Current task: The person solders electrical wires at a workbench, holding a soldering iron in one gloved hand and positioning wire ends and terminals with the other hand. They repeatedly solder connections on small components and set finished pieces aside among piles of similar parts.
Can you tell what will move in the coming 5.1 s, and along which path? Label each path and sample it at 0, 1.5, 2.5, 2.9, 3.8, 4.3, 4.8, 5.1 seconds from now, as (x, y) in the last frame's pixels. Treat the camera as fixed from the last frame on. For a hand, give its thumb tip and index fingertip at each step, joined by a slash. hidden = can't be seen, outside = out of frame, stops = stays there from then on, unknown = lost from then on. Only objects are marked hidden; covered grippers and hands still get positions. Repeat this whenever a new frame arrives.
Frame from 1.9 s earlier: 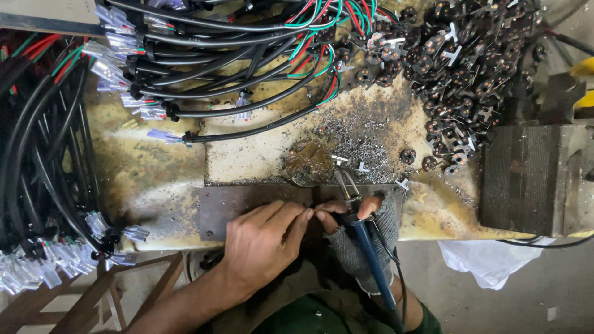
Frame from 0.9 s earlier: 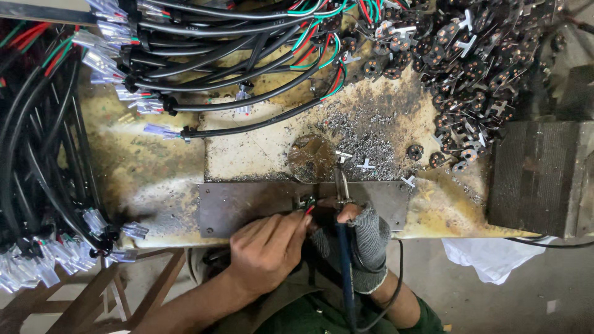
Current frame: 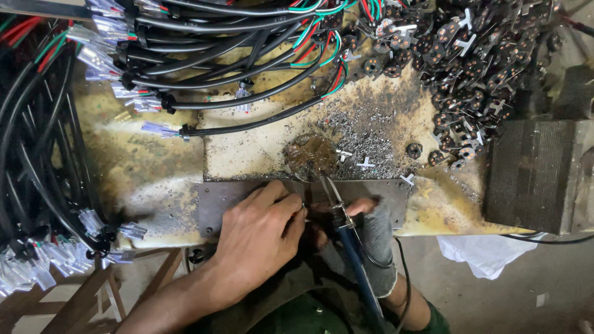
blue-handled soldering iron: (353, 249) (373, 276) (368, 274) (365, 272) (376, 239) (393, 234) (406, 228) (366, 237)
black cable with coloured wires: (206, 249) (200, 249) (201, 245) (199, 248) (302, 211) (302, 210) (212, 255) (212, 252)
right hand: (366, 209)/(339, 221) (345, 237)/(345, 244) (347, 235)/(355, 231) (340, 245)/(349, 226) (397, 205)/(379, 203) (396, 199)/(388, 199) (388, 200)/(391, 187) (327, 211)/(363, 201)

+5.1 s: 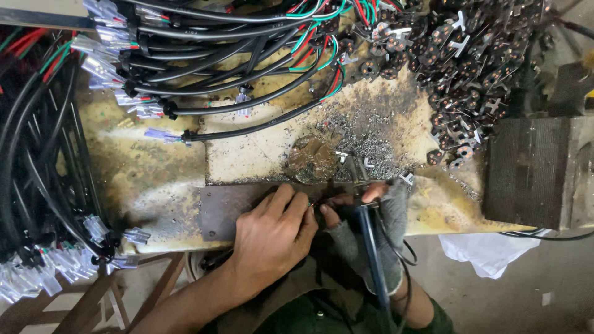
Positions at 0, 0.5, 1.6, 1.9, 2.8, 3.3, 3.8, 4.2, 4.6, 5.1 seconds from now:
blue-handled soldering iron: (368, 237) (359, 234) (361, 244) (384, 236) (381, 235) (375, 232) (379, 236) stops
black cable with coloured wires: (215, 255) (247, 242) (222, 72) stops
black cable with coloured wires: hidden hidden (39, 153) (316, 230) (290, 231) (309, 220) (310, 230) (288, 230) (299, 230) (289, 227)
left hand: (309, 212)/(299, 212) (280, 247)/(263, 218) (130, 222)/(127, 212) (318, 251)/(307, 241) (314, 222)/(313, 212) (313, 222)/(310, 215) (320, 230)/(316, 224) (320, 221)/(316, 214) (323, 222)/(320, 216) (320, 211)/(311, 205)
right hand: (329, 212)/(363, 201) (322, 208)/(350, 204) (329, 220)/(353, 211) (337, 216)/(377, 202) (334, 216)/(369, 203) (330, 218)/(366, 200) (333, 221)/(365, 203) (334, 217)/(370, 206) (338, 216)/(370, 205) (336, 210)/(375, 201)

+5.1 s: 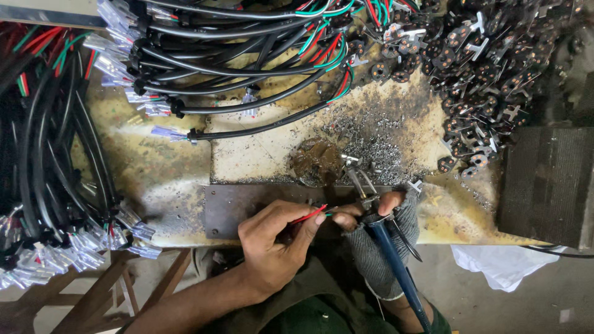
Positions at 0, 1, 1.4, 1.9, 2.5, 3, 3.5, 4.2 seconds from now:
blue-handled soldering iron: (385, 243) (353, 255) (385, 268) (386, 281) (376, 285) (385, 288) (362, 292) (351, 255)
black cable with coloured wires: (290, 230) (290, 214) (288, 229) (295, 233) (295, 229) (295, 227) (295, 228) (300, 228)
round brown lump of flux: (317, 161) (317, 161) (317, 161) (317, 161) (317, 161) (317, 161) (317, 161) (322, 141)
left hand: (321, 216)/(312, 209) (310, 207)/(300, 207) (311, 224)/(304, 218) (312, 226)/(301, 224) (313, 221)/(299, 221) (310, 222)/(299, 220) (312, 220)/(300, 219) (304, 231)/(300, 220)
right hand: (340, 215)/(379, 208) (364, 220)/(350, 223) (359, 241)/(373, 234) (356, 244)/(367, 240) (360, 249)/(367, 255) (364, 251)/(371, 250) (353, 256)/(362, 263) (324, 233)/(344, 220)

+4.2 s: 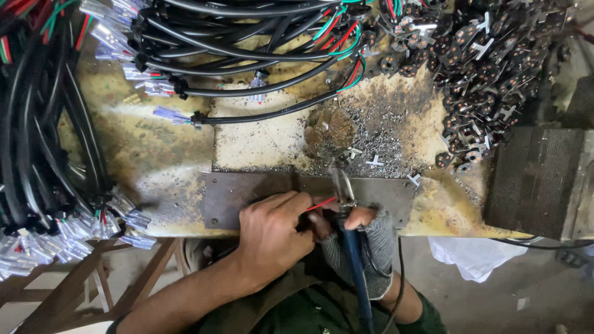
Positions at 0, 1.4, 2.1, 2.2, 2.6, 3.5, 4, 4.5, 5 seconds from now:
blue-handled soldering iron: (353, 246) (377, 239) (371, 238) (371, 239) (360, 239) (367, 244) (358, 276) (374, 271) (379, 272)
black cable with coloured wires: (304, 218) (298, 233) (225, 218) (230, 218) (226, 246) (224, 240) (222, 238) stops
small round switch with metal T-lever: hidden hidden (324, 168) (324, 177) (322, 198) (318, 201) stops
left hand: (310, 221)/(307, 210) (327, 223)/(322, 217) (316, 153)/(307, 158) (321, 161)/(312, 163) (317, 206)/(312, 209) (315, 208)/(309, 205) (315, 210)/(304, 209) stops
right hand: (327, 224)/(346, 211) (337, 212)/(373, 208) (331, 206)/(353, 202) (332, 208)/(365, 204) (389, 209)/(365, 212) (340, 225)/(368, 209) (342, 244)/(354, 254) (357, 238)/(365, 236) (351, 247)/(356, 242)

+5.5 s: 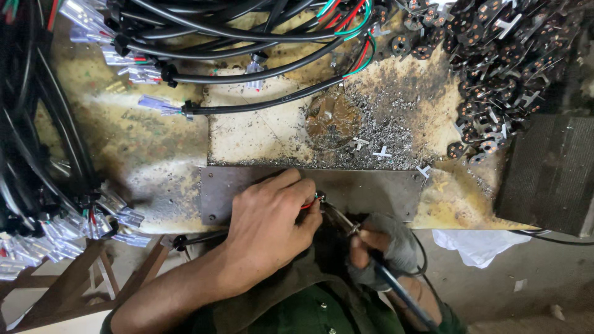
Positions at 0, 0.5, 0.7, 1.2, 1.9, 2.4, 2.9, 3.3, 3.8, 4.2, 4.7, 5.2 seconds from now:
blue-handled soldering iron: (382, 271) (386, 269) (394, 264) (391, 266) (467, 171) (416, 211) (397, 227) (383, 246) (429, 206) (370, 235) (366, 232) (369, 239)
black cable with coloured wires: (219, 235) (218, 236) (218, 236) (217, 237) (216, 237) (215, 237) (217, 236) (218, 235) (222, 236) (220, 237) (221, 244) (272, 89)
left hand: (316, 208)/(303, 205) (316, 206)/(304, 203) (317, 208)/(305, 204) (316, 209)/(304, 204) (317, 207)/(304, 206) (318, 209)/(304, 206) (316, 212)/(304, 206) (318, 211)/(304, 207) (321, 212)/(308, 206) (319, 211)/(309, 205) (316, 208)/(313, 191) (271, 153)/(302, 85)
right hand: (359, 239)/(366, 231) (362, 231)/(366, 229) (370, 227)/(379, 223) (360, 236)/(370, 229) (538, 111)/(497, 110) (401, 179)/(402, 170) (409, 204)/(392, 176) (388, 210)/(376, 199) (384, 184)/(426, 160) (331, 199)/(363, 194) (330, 197)/(358, 194) (333, 196)/(368, 199)

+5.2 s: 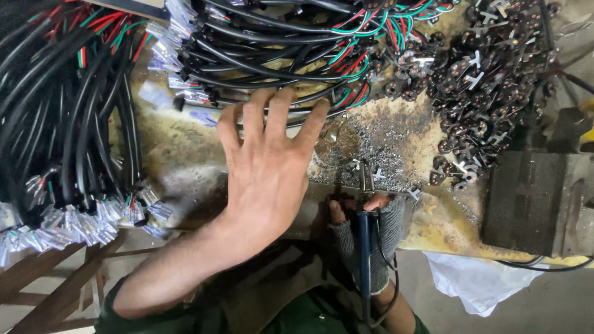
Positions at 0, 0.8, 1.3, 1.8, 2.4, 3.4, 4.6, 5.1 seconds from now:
blue-handled soldering iron: (364, 241) (356, 239) (392, 242) (385, 240) (387, 238) (387, 235) (367, 239) (368, 237)
black cable with coloured wires: (292, 111) (266, 103) stops
black cable with coloured wires: hidden (101, 115) (297, 249) (321, 233) (306, 226) (302, 224) (306, 177) (310, 203)
left hand: (291, 150)/(318, 101) (115, 158)/(97, 145) (288, 261)/(291, 245) (333, 239)/(311, 239) (330, 216)/(325, 217) (330, 221)/(330, 210) (321, 162)/(312, 159) (330, 201)/(327, 196)
right hand: (334, 204)/(364, 206) (327, 221)/(326, 213) (367, 209)/(392, 210) (348, 223)/(383, 213) (342, 216)/(382, 208) (341, 218)/(382, 207) (362, 211)/(364, 210) (348, 223)/(362, 203)

